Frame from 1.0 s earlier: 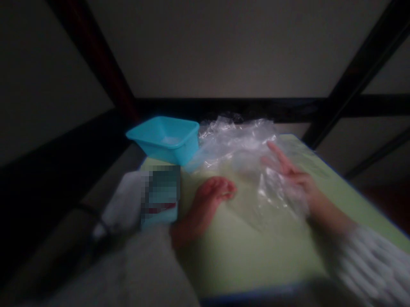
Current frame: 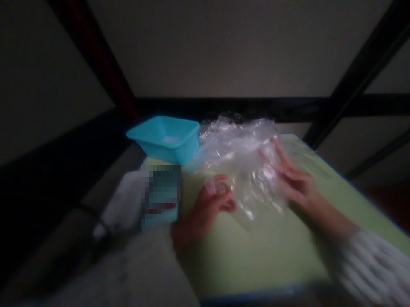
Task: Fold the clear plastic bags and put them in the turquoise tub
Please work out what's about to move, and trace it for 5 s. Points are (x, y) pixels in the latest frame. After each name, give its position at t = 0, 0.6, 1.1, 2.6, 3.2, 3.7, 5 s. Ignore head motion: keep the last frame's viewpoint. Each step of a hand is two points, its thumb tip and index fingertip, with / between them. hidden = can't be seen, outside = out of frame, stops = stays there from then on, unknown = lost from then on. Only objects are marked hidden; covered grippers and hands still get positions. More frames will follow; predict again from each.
clear plastic bag: (251, 186) (257, 182) (257, 200) (252, 218) (254, 223) (257, 227) (257, 231)
left hand: (235, 192)/(227, 178) (232, 194)/(223, 181) (229, 202)/(222, 174) (261, 271)/(262, 265) (258, 268)/(269, 234) (261, 299)/(276, 257) (261, 280)/(271, 239)
right hand: (282, 175)/(275, 142) (285, 158)/(284, 134) (272, 178)/(271, 142) (277, 163)/(283, 143) (262, 172)/(260, 169) (253, 185)/(249, 180) (243, 204)/(232, 183)

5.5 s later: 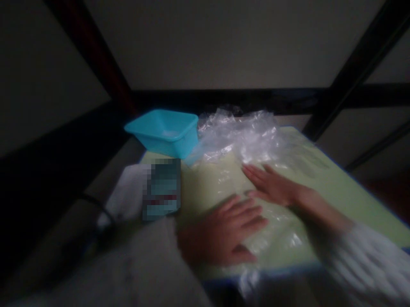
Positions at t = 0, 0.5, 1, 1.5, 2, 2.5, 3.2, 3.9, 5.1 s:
clear plastic bag: (255, 217) (257, 216) (254, 220) (256, 218) (254, 213) (249, 215) (251, 213) (240, 161) (236, 182)
left hand: (259, 265)/(268, 224) (252, 227)/(254, 217) (242, 216)/(241, 189) (234, 227)/(237, 197) (229, 219)/(235, 191) (213, 195)/(214, 183) (212, 187)/(213, 190) (214, 188)/(213, 193) (223, 217)/(223, 212)
right hand: (248, 195)/(240, 172) (253, 174)/(243, 162) (240, 188)/(233, 170) (239, 187)/(232, 171) unknown

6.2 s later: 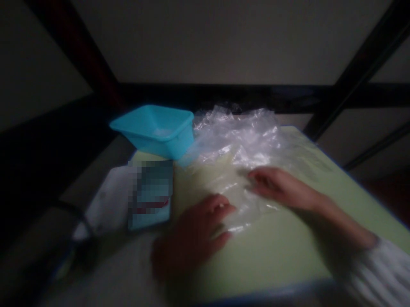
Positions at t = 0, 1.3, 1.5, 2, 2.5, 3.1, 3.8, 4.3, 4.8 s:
clear plastic bag: (236, 196) (231, 194) (232, 194) (232, 194) (236, 212) stops
left hand: (229, 236)/(237, 215) (249, 294)/(257, 230) (249, 296)/(259, 230) (250, 291)/(258, 225) (232, 227)/(235, 197) (226, 220)/(227, 196) (212, 205)/(217, 185) (212, 205)/(217, 187) (212, 205)/(220, 191)
right hand: (253, 189)/(251, 184) (243, 195)/(236, 170) (247, 190)/(241, 166) (258, 177)/(243, 163) (248, 198)/(231, 182) (245, 210)/(230, 184) (247, 201)/(234, 196) (247, 203)/(234, 197) (241, 207)/(229, 191)

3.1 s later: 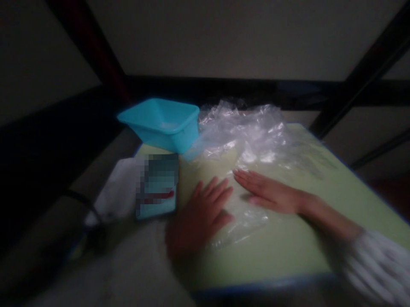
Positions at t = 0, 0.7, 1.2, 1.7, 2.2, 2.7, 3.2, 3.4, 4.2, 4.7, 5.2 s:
clear plastic bag: (240, 206) (239, 207) (239, 207) (239, 207) (239, 207) (238, 207) (243, 211) (249, 226) (256, 236) stops
left hand: (231, 213)/(232, 191) (216, 198)/(222, 179) (216, 198)/(222, 181) (217, 198)/(224, 185) (215, 199)/(225, 186) (205, 193)/(211, 190) (230, 215)/(237, 212) (239, 234)/(244, 233) (217, 196)/(222, 181) (233, 222)/(240, 194) (257, 279)/(255, 209)
right hand: (250, 204)/(235, 179) (252, 196)/(239, 191) (252, 197)/(239, 192) (246, 201)/(233, 185) (247, 200)/(238, 184) (262, 188)/(258, 187) (261, 181)/(258, 179) (257, 185)/(248, 177) (264, 182)/(249, 174) (258, 182)/(245, 175) (257, 183)/(244, 177)

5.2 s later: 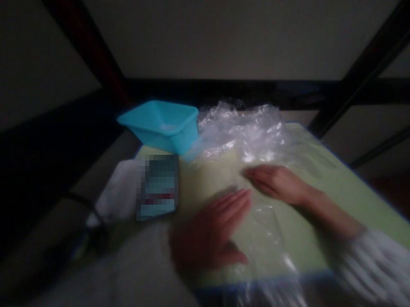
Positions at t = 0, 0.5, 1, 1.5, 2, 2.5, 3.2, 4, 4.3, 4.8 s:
clear plastic bag: (253, 232) (253, 232) (253, 231) (252, 231) (253, 232) (256, 234) (257, 237) (257, 226) (260, 206) (255, 191)
left hand: (255, 276)/(253, 208) outside/(274, 245) (245, 261)/(251, 208) (248, 268)/(255, 212) (247, 264)/(258, 220) (228, 198)/(230, 208) (231, 204)/(232, 212) (231, 205)/(231, 211) (225, 185)/(227, 207) (230, 206)/(225, 212)
right hand: (255, 182)/(242, 176) (254, 186)/(244, 184) (253, 188)/(247, 186) (252, 189)/(250, 189) (252, 189)/(254, 192) (255, 206)/(261, 215) (269, 298)/(273, 276) (276, 259)/(284, 264) (265, 218)/(270, 219) (257, 164)/(258, 180)

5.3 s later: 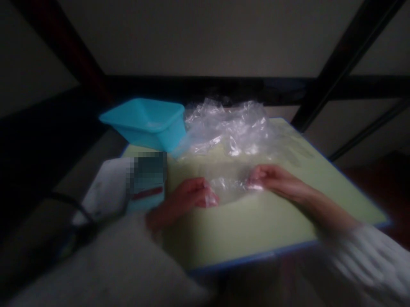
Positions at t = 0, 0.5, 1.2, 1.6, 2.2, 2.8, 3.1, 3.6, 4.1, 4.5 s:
left hand: (215, 191)/(212, 195) (213, 191)/(211, 191) (211, 193)/(202, 174) (212, 202)/(205, 174) (211, 199)/(205, 174) (211, 209)/(206, 173) (211, 211)/(208, 174) (218, 207)/(221, 185) (219, 212)/(215, 179) (218, 206)/(215, 176)
right hand: (252, 184)/(254, 181) (247, 181)/(246, 180) (251, 189)/(252, 166) (251, 190)/(252, 166) (253, 192)/(251, 167) (258, 199)/(253, 161) (258, 199)/(254, 159) (247, 196)/(239, 171) (245, 205)/(240, 169) (246, 205)/(242, 168)

